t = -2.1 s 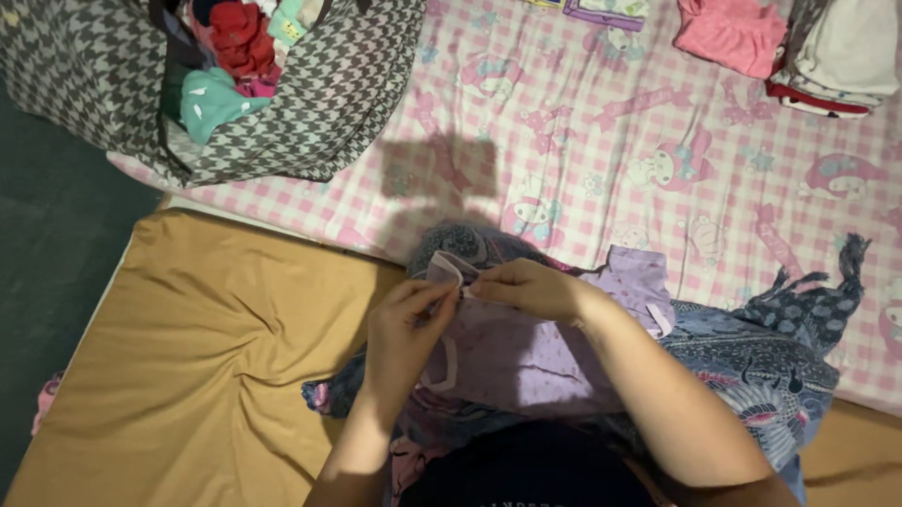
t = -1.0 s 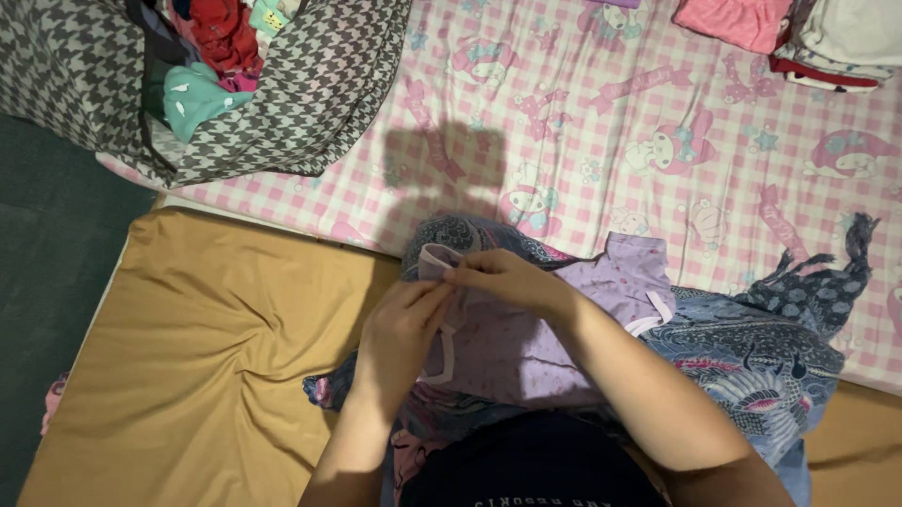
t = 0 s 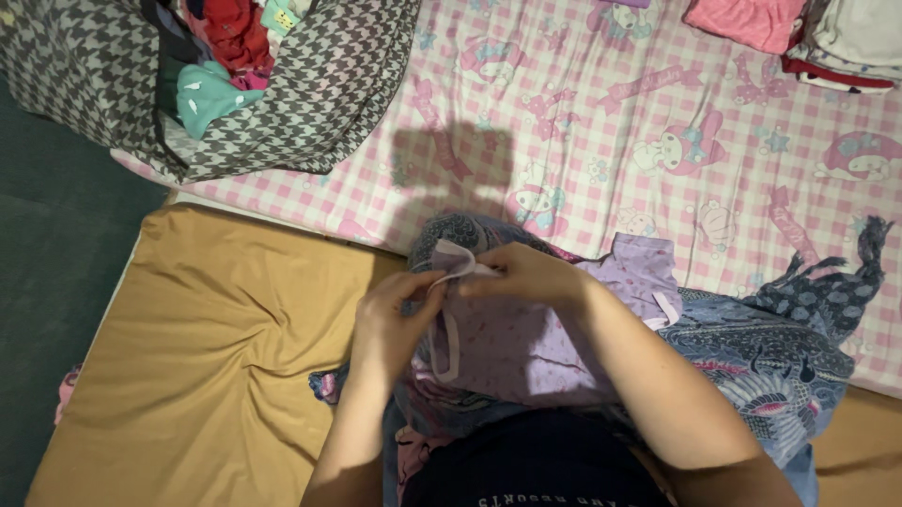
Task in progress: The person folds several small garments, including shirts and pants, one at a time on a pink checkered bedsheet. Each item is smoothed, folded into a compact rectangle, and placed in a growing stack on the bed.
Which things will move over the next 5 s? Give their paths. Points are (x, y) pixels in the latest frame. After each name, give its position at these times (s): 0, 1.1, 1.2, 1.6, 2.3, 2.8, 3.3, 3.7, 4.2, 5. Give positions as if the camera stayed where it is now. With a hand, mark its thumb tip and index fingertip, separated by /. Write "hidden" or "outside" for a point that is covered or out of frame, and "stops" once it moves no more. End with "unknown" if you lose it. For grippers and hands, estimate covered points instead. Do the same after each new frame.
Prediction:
lilac patterned baby onesie: (547, 332) (549, 331) (550, 330) (551, 331) (553, 329) (547, 329) (554, 328) (609, 196) (595, 283) (571, 245)
left hand: (442, 289)/(438, 271) (452, 302)/(461, 272) (452, 298)/(457, 274) (438, 292)/(435, 275) (442, 297)/(447, 269) (445, 301)/(450, 269) (464, 296)/(452, 274) (477, 134)/(472, 138) (496, 336)/(507, 326) (475, 125)/(478, 118)
right hand: (465, 285)/(458, 280) (469, 274)/(455, 281) (468, 273)/(454, 278) (463, 283)/(451, 268) (463, 269)/(454, 268) (461, 265)/(453, 266) (466, 258)/(459, 260) (690, 68)/(697, 75) (649, 420)/(623, 382) (746, 148)/(755, 149)

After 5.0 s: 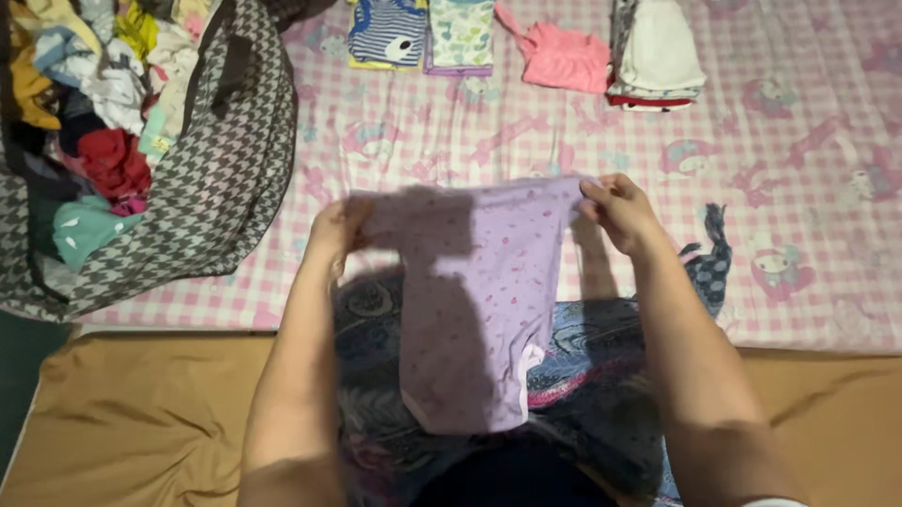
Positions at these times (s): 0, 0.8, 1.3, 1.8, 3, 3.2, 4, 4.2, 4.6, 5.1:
lilac patterned baby onesie: (476, 289) (516, 147) (547, 169) (520, 171) (502, 189) (496, 196) (497, 200) (500, 199) (499, 191) (508, 197)
left hand: (370, 202)/(374, 196) (456, 102)/(469, 25) (379, 45)/(369, 17) (405, 125)/(396, 82) (411, 226)/(413, 211) (418, 208)/(394, 191) (421, 222)/(399, 188) (441, 223)/(403, 180) (415, 202)/(400, 182) (414, 200)/(411, 189)
right hand: (587, 187)/(594, 186) (624, 178)/(641, 150) (749, 115)/(735, 108) (682, 174)/(673, 142) (577, 250)/(575, 237) (579, 217)/(588, 207) (591, 238)/(614, 214) (605, 208)/(626, 202) (549, 195)/(553, 192) (452, 214)/(456, 208)

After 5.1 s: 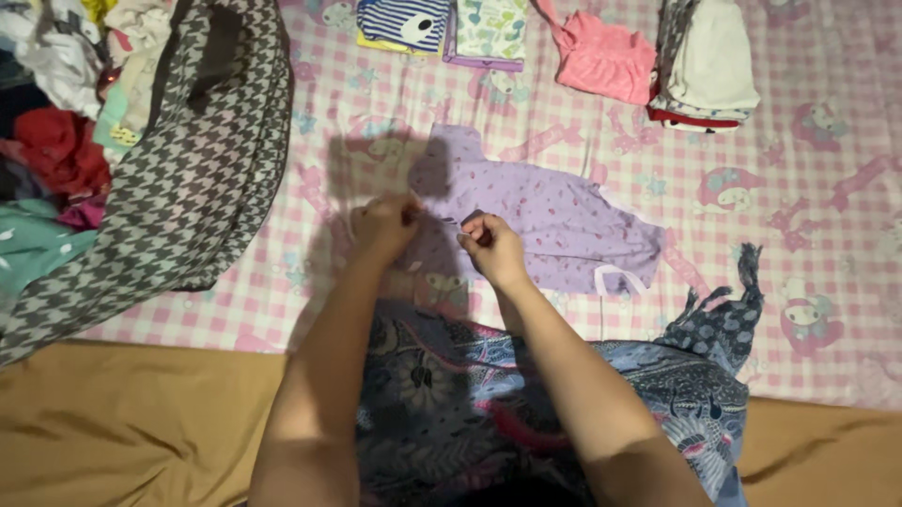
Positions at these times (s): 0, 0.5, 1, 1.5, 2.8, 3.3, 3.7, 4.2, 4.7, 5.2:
lilac patterned baby onesie: (528, 223) (516, 221) (517, 232) (514, 244) (462, 231) (466, 229) (533, 214) (486, 254) (506, 241) outside
left hand: (419, 217)/(416, 204) (421, 163)/(410, 152) (414, 194)/(414, 177) (411, 192)/(395, 200) (429, 199)/(428, 195) (445, 206)/(395, 177) (499, 198)/(499, 205) (429, 228)/(418, 220) (472, 223)/(468, 209) outside
right hand: (462, 237)/(467, 231) (636, 214)/(644, 200) (657, 242)/(662, 237) (657, 251)/(654, 252) (560, 198)/(563, 187) (497, 235)/(515, 218) (477, 308)/(485, 253) (549, 280)/(562, 267) (568, 198)/(558, 202) (528, 196)/(545, 160)

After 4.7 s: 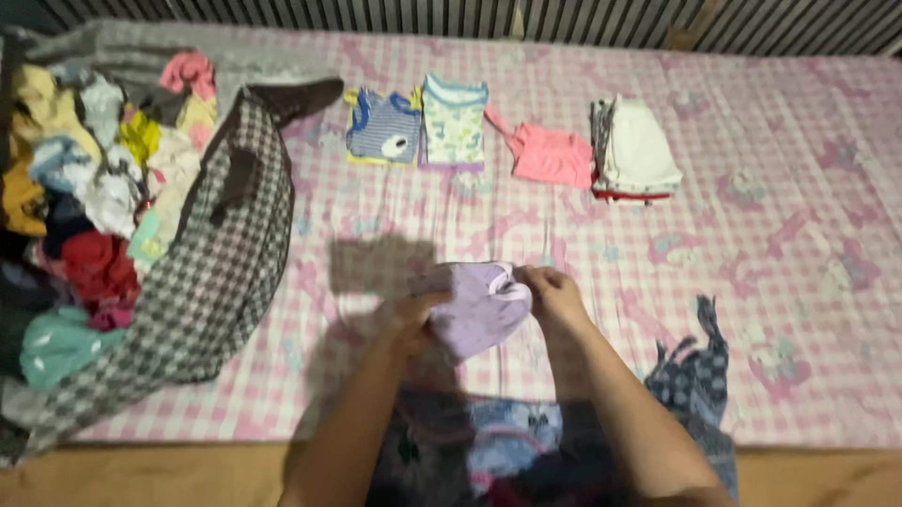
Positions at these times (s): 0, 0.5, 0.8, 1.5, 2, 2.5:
lilac patterned baby onesie: (476, 306) (469, 66) (456, 122) (442, 118) stops
left hand: (449, 295)/(446, 285) (458, 66)/(448, 55) (448, 149)/(448, 150) (477, 263)/(482, 261) (245, 241)/(240, 237) (95, 172)/(62, 176)
right hand: (529, 269)/(521, 272) (497, 270)/(508, 240) (498, 268)/(508, 238) (494, 273)/(505, 241) (401, 329)/(391, 290) (404, 319)/(398, 283)

